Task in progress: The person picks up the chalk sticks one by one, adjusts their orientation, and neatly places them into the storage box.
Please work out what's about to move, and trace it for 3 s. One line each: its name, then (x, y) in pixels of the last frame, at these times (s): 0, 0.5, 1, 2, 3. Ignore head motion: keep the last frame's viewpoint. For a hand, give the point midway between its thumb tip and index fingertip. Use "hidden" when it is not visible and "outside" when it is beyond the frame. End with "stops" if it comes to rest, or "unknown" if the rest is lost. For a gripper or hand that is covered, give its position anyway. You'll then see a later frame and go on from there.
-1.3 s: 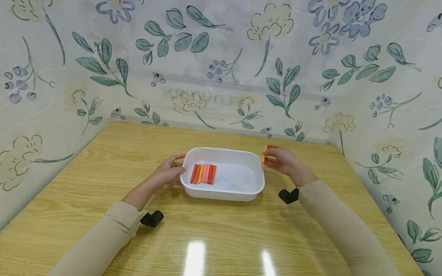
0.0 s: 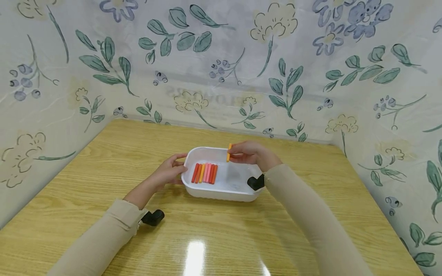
orange-yellow chalk stick: (229, 153) (222, 163) (219, 170) stops
right hand: (218, 149) (209, 162) (207, 168) (208, 160) (238, 149)

